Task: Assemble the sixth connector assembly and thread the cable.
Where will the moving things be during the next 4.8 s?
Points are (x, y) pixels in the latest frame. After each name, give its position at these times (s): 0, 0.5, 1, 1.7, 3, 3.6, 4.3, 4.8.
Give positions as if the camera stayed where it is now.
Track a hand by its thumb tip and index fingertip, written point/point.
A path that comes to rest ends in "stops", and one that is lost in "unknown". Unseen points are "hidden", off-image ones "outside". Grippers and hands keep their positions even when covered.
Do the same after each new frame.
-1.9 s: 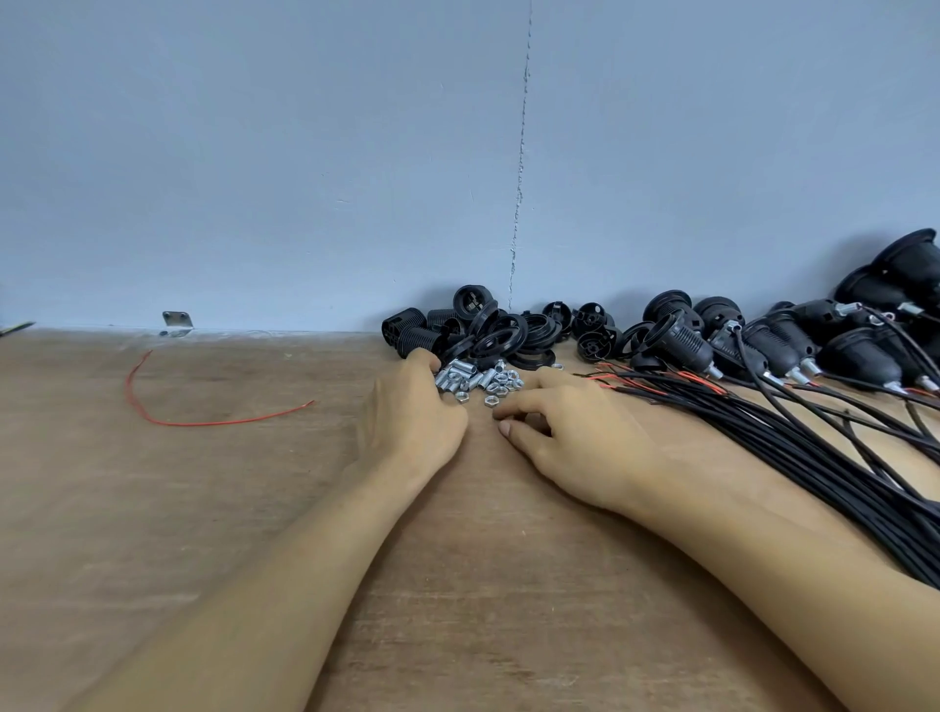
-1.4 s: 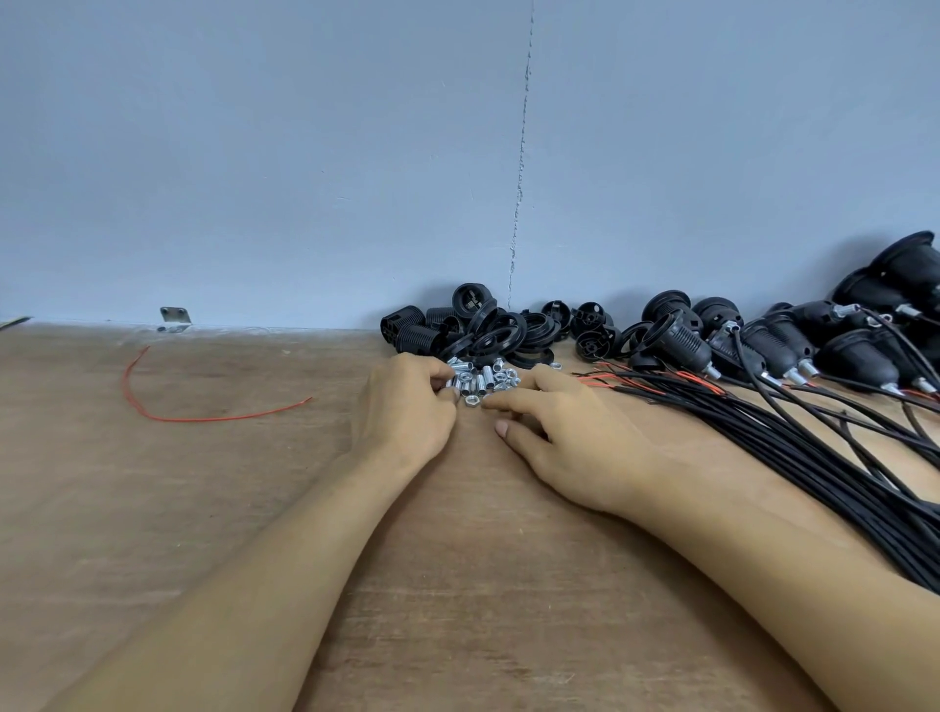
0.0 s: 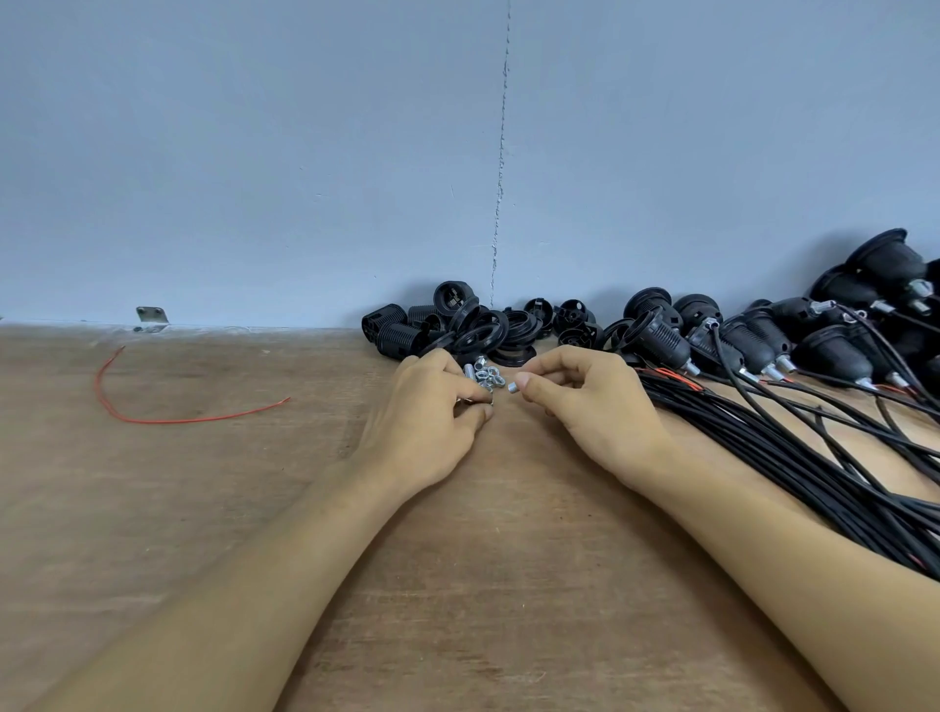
silver threaded tube: (511, 386) (519, 362) (502, 366) (504, 372) (505, 378) (509, 378) (512, 373) (514, 369)
small silver nut: (488, 402) (493, 363) (494, 364) (497, 372) (501, 377) (503, 376) (508, 372) (512, 369)
left hand: (495, 401)/(497, 392) (485, 357)/(493, 361) (489, 365)/(496, 366) (495, 378)/(502, 360) (496, 383)/(507, 362) (499, 385)/(508, 358) (512, 375)/(502, 368) (507, 381)/(499, 375)
right hand: (517, 376)/(519, 378) (527, 361)/(525, 367) (512, 369)/(512, 361) (514, 371)/(512, 365) (510, 367)/(515, 385) (513, 376)/(516, 387) (524, 363)/(520, 388) (527, 358)/(520, 384)

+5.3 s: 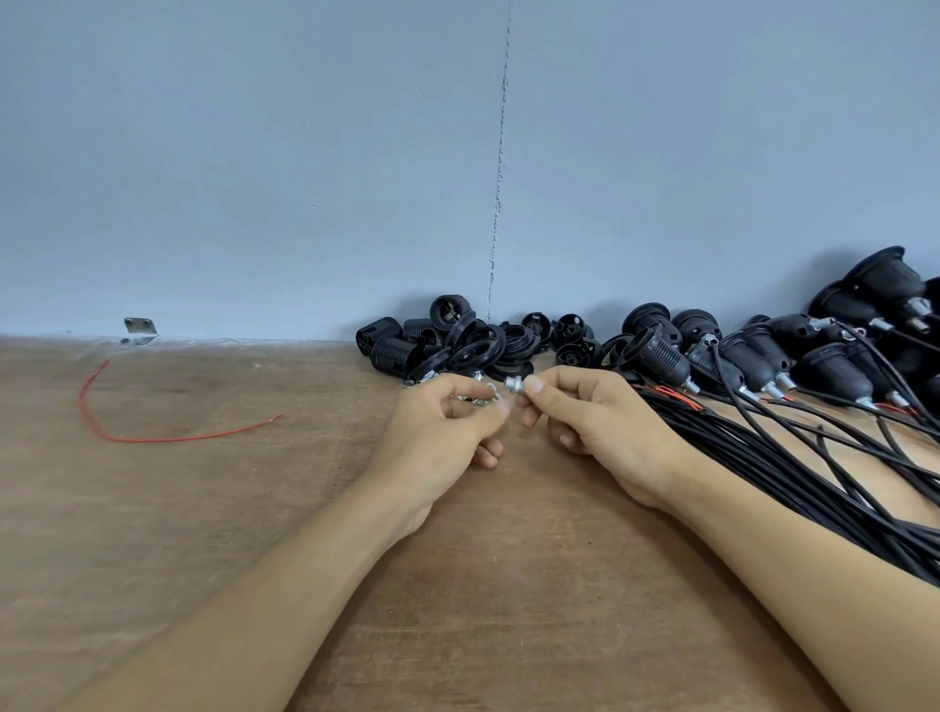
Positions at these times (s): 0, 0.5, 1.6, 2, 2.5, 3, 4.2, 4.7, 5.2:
silver threaded tube: (515, 383) (530, 372) (538, 388) (535, 379) (525, 348) (522, 362) (509, 390) (514, 389) (520, 394)
small silver nut: (515, 383) (529, 372) (536, 388) (535, 379) (526, 348) (522, 362) (509, 390) stops
black domed socket cap: (574, 355) (574, 355) (574, 355) (553, 367) (527, 385) (511, 407) (494, 386) stops
left hand: (503, 409)/(498, 399) (493, 420)/(504, 408) (498, 420)/(514, 415) (498, 421)/(513, 416) (508, 399)/(493, 367) (500, 382)/(497, 412) (506, 402)/(496, 365) (506, 402)/(494, 368) (512, 406)/(500, 369)
right hand: (530, 373)/(521, 400) (539, 371)/(541, 379) (541, 383)/(551, 392) (542, 375)/(548, 382) (538, 352)/(530, 362) (531, 371)/(525, 372) (521, 374)/(528, 414) (525, 371)/(529, 409) (533, 369)/(532, 399)

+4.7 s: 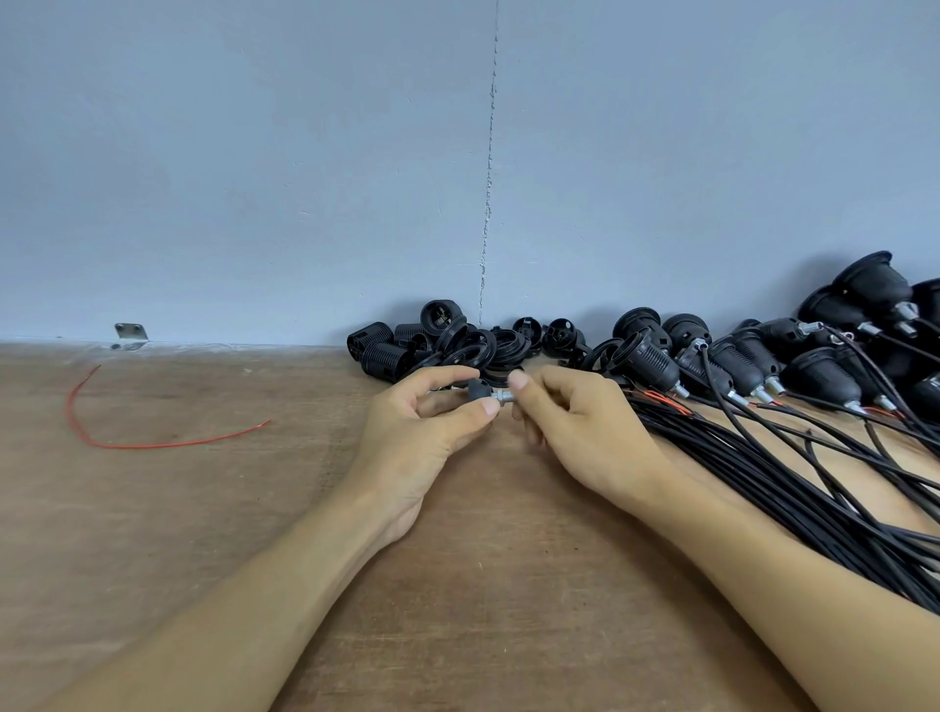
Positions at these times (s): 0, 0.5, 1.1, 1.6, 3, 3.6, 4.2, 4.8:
black domed socket cap: (479, 392) (481, 395) (484, 399) (486, 400) (500, 399) (504, 407) (508, 422) (495, 409)
left hand: (494, 407)/(482, 373) (500, 412)/(488, 374) (504, 418)/(488, 383) (506, 422)/(486, 385) (509, 431)/(496, 393) (516, 420)/(507, 397) (532, 431)/(527, 415) (520, 414)/(505, 390)
right hand: (513, 376)/(517, 414) (521, 374)/(520, 404) (520, 365)/(521, 414) (511, 385)/(514, 416) (517, 367)/(539, 424) (515, 380)/(546, 430) (662, 412)/(668, 410) (552, 375)/(553, 384)

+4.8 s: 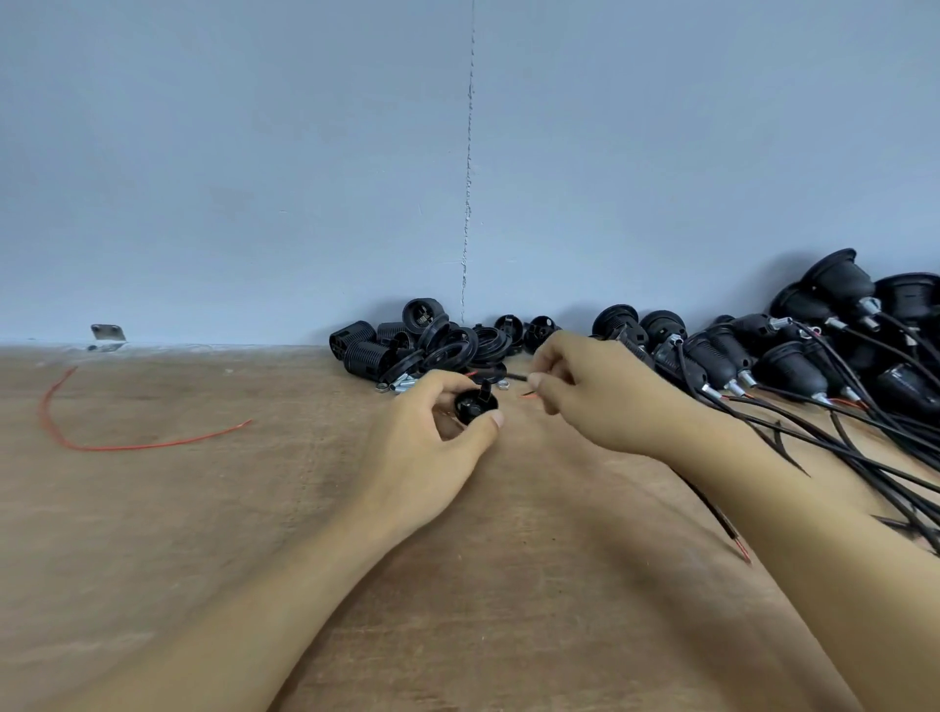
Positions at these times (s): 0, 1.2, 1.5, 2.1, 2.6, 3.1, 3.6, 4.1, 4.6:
silver threaded tube: hidden hidden hidden hidden hidden hidden (525, 425) (465, 383) (479, 385)
small silver nut: hidden hidden hidden hidden hidden hidden (522, 421) (459, 380) (473, 384)
black domed socket cap: (476, 405) (489, 433) (482, 434) (477, 421) (465, 413) (481, 397) (501, 395) (446, 373) (457, 380)
black two-wire cable: (668, 467) (564, 399) (579, 354) (620, 307) (604, 287) (556, 292) (479, 372) (487, 394) (574, 408)
left hand: (500, 410)/(484, 386) (514, 449)/(511, 417) (499, 454)/(503, 414) (513, 439)/(489, 415) (507, 423)/(478, 408) (532, 403)/(506, 369) (527, 379)/(527, 391) (457, 348)/(454, 360) (464, 370)/(462, 364)
right hand: (531, 371)/(532, 379) (570, 323)/(557, 335) (624, 298)/(610, 308) (685, 266)/(666, 271) (638, 246)/(619, 263) (564, 237)/(541, 258) (487, 317)/(481, 386) (509, 377)/(525, 436) (642, 388)/(678, 403)

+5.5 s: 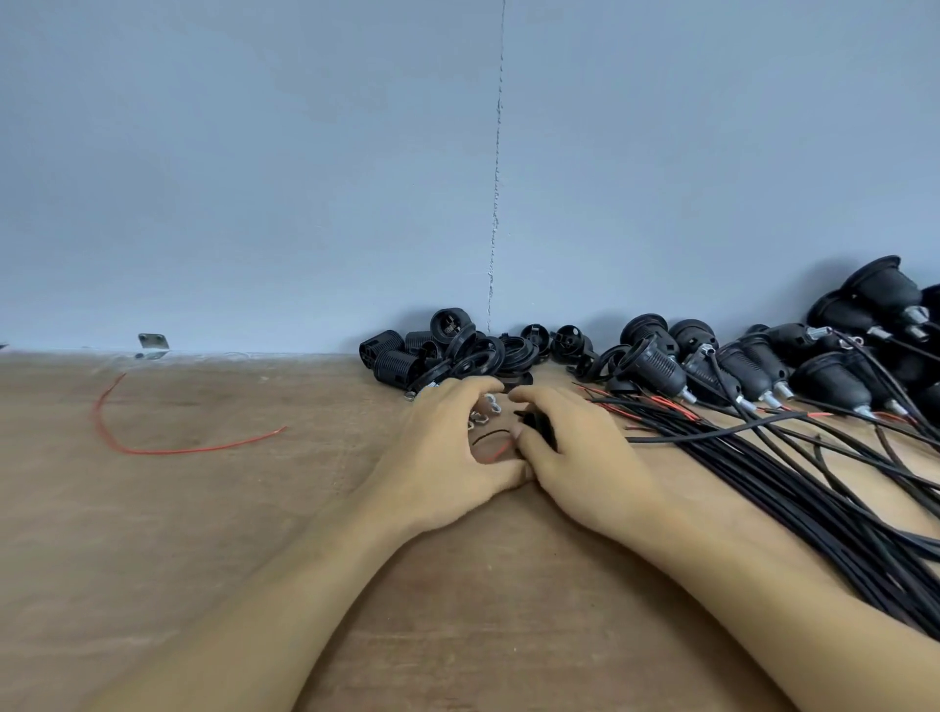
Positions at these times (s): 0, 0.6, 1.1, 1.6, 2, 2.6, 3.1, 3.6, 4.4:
black domed socket cap: (538, 427) (540, 429) (540, 431) (541, 430) (542, 436) (577, 407) (568, 414) stops
black two-wire cable: (676, 439) (675, 435) (676, 436) (677, 436) (679, 435) (727, 439) (721, 436) (716, 441) (713, 440)
black ribbed socket body: (397, 368) (397, 368) (395, 374) (388, 380) (374, 373) (495, 405) (476, 413) (498, 422) (491, 423)
left hand: (526, 454)/(509, 391) (413, 377)/(417, 348) (394, 391)/(395, 370) (386, 396)/(370, 352) (383, 385)/(363, 356) (510, 428)/(505, 377) (484, 441)/(497, 393) (531, 436)/(512, 402) (509, 448)/(498, 405)
right hand: (515, 423)/(505, 393) (516, 424)/(499, 402) (514, 426)/(498, 403) (515, 426)/(498, 401) (517, 433)/(491, 423) (538, 398)/(543, 401) (538, 389)/(530, 381) (533, 399)/(516, 398) (531, 397)/(526, 400)

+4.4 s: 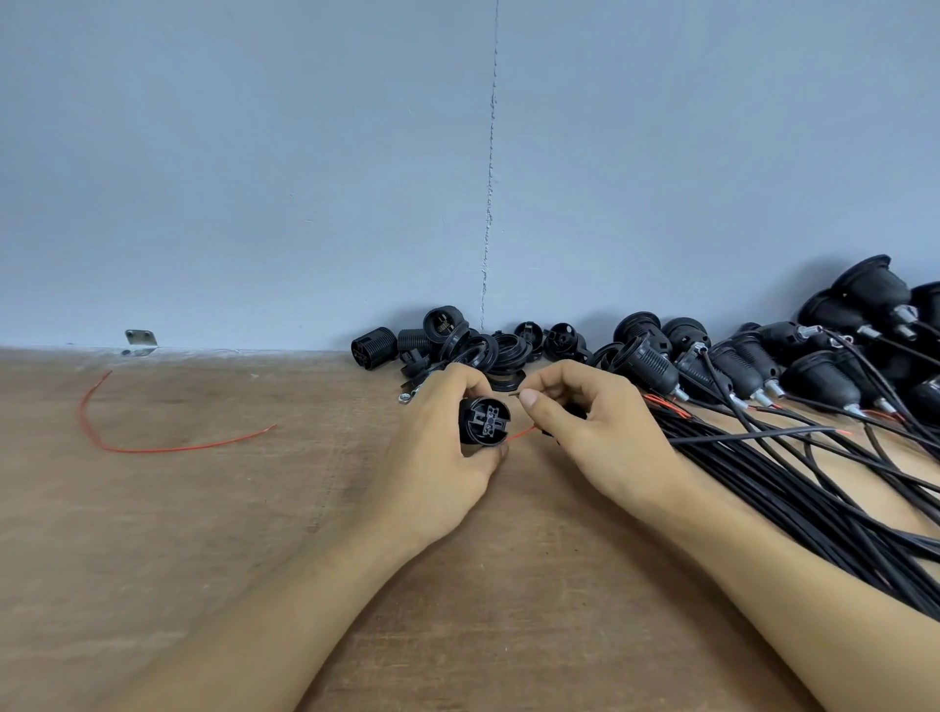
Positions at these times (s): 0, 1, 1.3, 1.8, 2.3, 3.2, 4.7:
black domed socket cap: (562, 418) (558, 425) (548, 431) (566, 426) (563, 428) stops
left hand: (502, 446)/(490, 403) (504, 443)/(493, 406) (507, 450)/(502, 402) (505, 446)/(508, 396) (499, 450)/(516, 398) (509, 451)/(521, 405) (499, 460)/(527, 402)
right hand: (524, 395)/(519, 398) (517, 409)/(509, 410) (515, 419)/(512, 425) (522, 418)/(517, 429) (521, 421)/(521, 441) (520, 422)/(513, 432) (516, 425)/(519, 446)

